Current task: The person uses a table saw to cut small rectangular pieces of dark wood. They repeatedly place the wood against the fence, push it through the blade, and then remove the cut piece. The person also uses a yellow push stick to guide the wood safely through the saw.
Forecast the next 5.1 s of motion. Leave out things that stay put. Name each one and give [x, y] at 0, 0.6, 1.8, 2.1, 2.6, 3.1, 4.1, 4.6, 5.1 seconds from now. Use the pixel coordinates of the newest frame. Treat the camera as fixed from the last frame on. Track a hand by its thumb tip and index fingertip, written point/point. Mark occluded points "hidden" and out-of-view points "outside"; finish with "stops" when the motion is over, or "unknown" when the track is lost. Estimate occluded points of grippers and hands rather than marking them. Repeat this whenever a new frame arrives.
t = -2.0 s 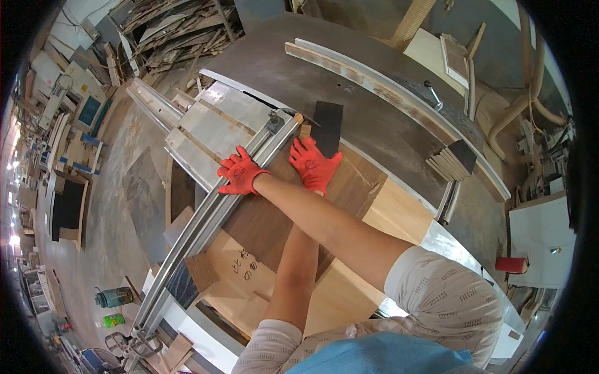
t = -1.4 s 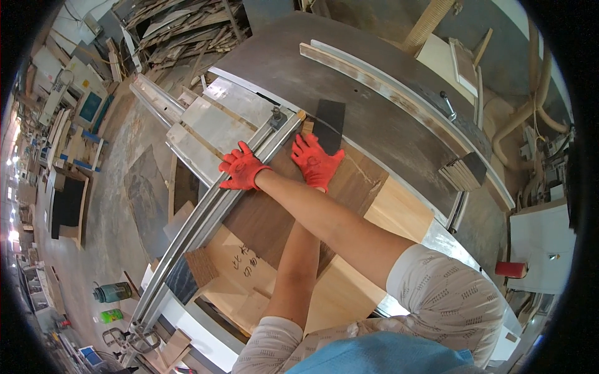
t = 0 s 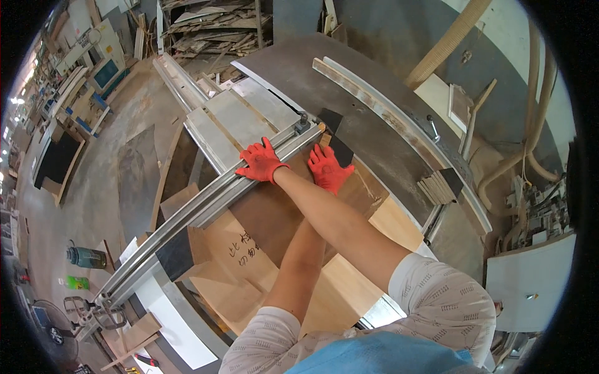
sliding saw table with fence and wooden jig: [279, 221] [290, 234] [282, 258] [282, 260] [272, 253] stops
dark rectangular wood piece: [341, 151] [349, 159] [217, 344] [163, 278] [163, 254] [164, 253] hidden hidden hidden
left hand: [351, 165]/[328, 148] [356, 179]/[337, 162] [226, 335]/[198, 330] [171, 275]/[148, 255] [169, 262]/[157, 231] [172, 262]/[159, 226] unknown
right hand: [237, 172]/[243, 157] [363, 250]/[368, 241] [352, 277]/[355, 273] [356, 280]/[358, 274] [356, 294]/[359, 283] [356, 293]/[360, 282] [360, 300]/[365, 290] [355, 308]/[359, 298] [353, 306]/[358, 296]

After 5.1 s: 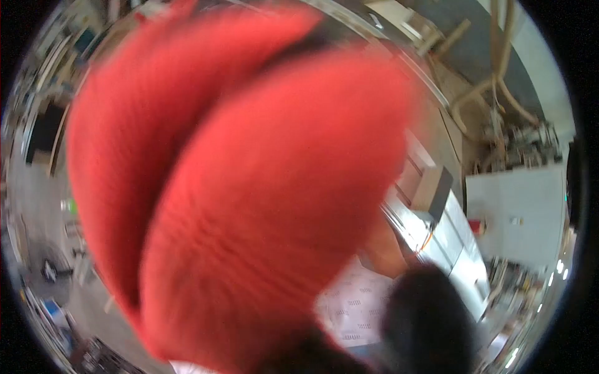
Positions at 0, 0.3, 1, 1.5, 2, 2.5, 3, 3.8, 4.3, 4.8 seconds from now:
dark rectangular wood piece: [440, 193] [440, 193] [439, 190] [448, 167] [349, 116] [326, 43] [312, 38] [313, 35] stops
left hand: [381, 184]/[415, 218] [300, 165]/[302, 150] [318, 184]/[321, 171] [374, 178]/[379, 157] [346, 143]/[328, 113] [305, 57]/[288, 47] [323, 55]/[297, 38] [322, 53]/[296, 34] [322, 54]/[299, 36] [318, 54]/[298, 39]
right hand: [348, 151]/[350, 141] [344, 153]/[346, 143] [429, 181]/[442, 183] [433, 176]/[445, 174] [353, 116]/[354, 110] [335, 43]/[336, 44] [322, 42]/[325, 45] [314, 43]/[320, 47] [315, 49]/[324, 44] [249, 48]/[249, 38]

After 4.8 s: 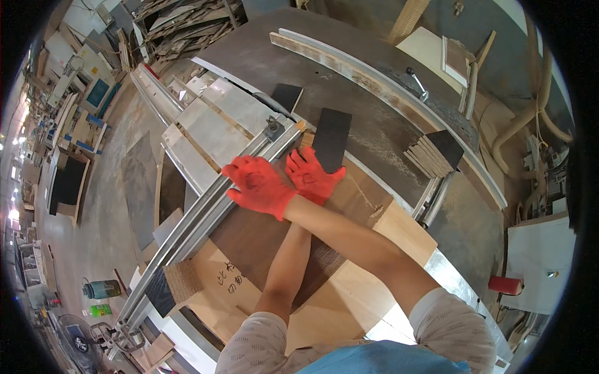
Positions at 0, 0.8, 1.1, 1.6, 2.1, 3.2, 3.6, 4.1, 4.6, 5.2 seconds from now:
sliding saw table with fence and wooden jig: [271, 248] [272, 236] [273, 232] [273, 228] [271, 227] [273, 221] [271, 219] [278, 235] [278, 230] [262, 229]
dark rectangular wood piece: [331, 138] [324, 132] [323, 130] [319, 127] [318, 128] [317, 130] [315, 130] [314, 135] [316, 131] [310, 131]
small dark wood offcuts: [285, 96] [285, 96] [285, 96] hidden hidden [328, 113] [330, 115] [456, 107] [474, 159] [477, 155]
left hand: [340, 170]/[307, 149] [336, 159]/[306, 143] [334, 154]/[305, 138] [332, 149]/[302, 134] [330, 146]/[300, 130] [332, 143]/[301, 128] [329, 144]/[299, 128] [327, 145]/[298, 129] [329, 142]/[299, 121] [206, 182]/[192, 188]
right hand: [231, 195]/[228, 176] [217, 183]/[221, 169] [217, 179]/[220, 164] [218, 175]/[220, 160] [216, 171]/[219, 157] [348, 110]/[312, 104] [348, 115]/[319, 104] [463, 126]/[464, 93] [470, 181]/[479, 154] [298, 173]/[302, 143]

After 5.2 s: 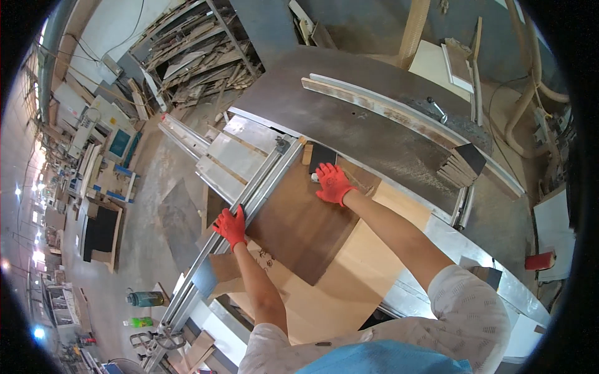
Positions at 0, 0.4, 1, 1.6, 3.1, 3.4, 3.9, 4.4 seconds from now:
sliding saw table with fence and wooden jig: [290, 243] [290, 245] [302, 252] [336, 279] stops
dark rectangular wood piece: [323, 157] [320, 160] [341, 171] [371, 190] [235, 308] [236, 305] [243, 310] [243, 327]
left hand: [241, 207]/[230, 212] [240, 207]/[226, 212] [252, 216]/[237, 221] [368, 207]/[340, 196] [240, 325]/[222, 299] [243, 320]/[223, 293] [257, 318]/[230, 294] [388, 316]/[379, 302]
right hand: [316, 193]/[317, 168] [314, 194]/[314, 171] [334, 203]/[333, 180] [420, 293]/[423, 280] [424, 290]/[425, 281] [423, 291]/[425, 281] [424, 290]/[426, 280] [453, 294]/[458, 284]

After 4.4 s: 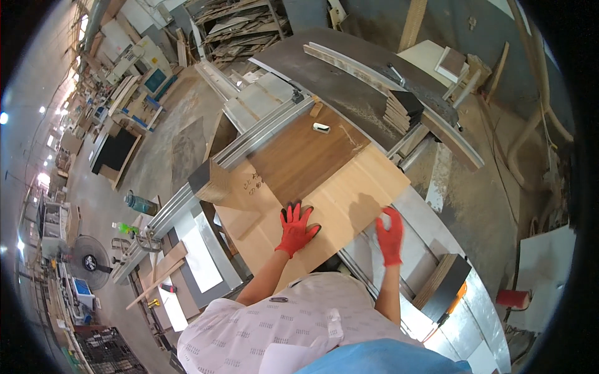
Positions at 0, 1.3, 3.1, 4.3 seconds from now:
dark rectangular wood piece: [447, 289] [395, 183] [330, 108] [325, 105]
left hand: [316, 228]/[309, 209] [314, 148]/[303, 136] [339, 128]/[319, 115] [335, 127]/[316, 113]
right hand: [378, 222]/[384, 212] [410, 181]/[406, 177] [273, 128]/[273, 115] [250, 138]/[254, 128]

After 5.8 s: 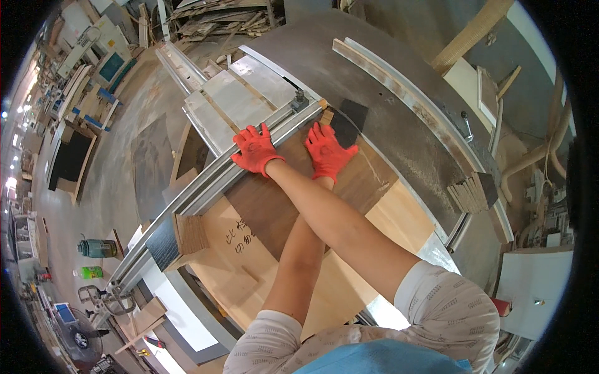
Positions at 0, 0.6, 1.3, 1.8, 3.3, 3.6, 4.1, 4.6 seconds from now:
sliding saw table with fence and wooden jig: [278, 220] [278, 216] [271, 224] [274, 254] [268, 282] stops
dark rectangular wood piece: [346, 126] [349, 129] [346, 132] [398, 186] [160, 230] [153, 239] [161, 223] [161, 223]
left hand: [355, 146]/[330, 127] [360, 146]/[330, 124] [359, 151]/[329, 134] [403, 216]/[385, 192] [157, 264]/[143, 234] [162, 269]/[131, 238] [292, 310]/[276, 302] [288, 309]/[276, 303]
right hand: [232, 156]/[237, 139] [238, 156]/[241, 137] [268, 179]/[266, 161] [390, 292]/[401, 277] [389, 288]/[397, 274] [387, 287]/[391, 274] [378, 286]/[375, 275] [382, 290]/[382, 279]

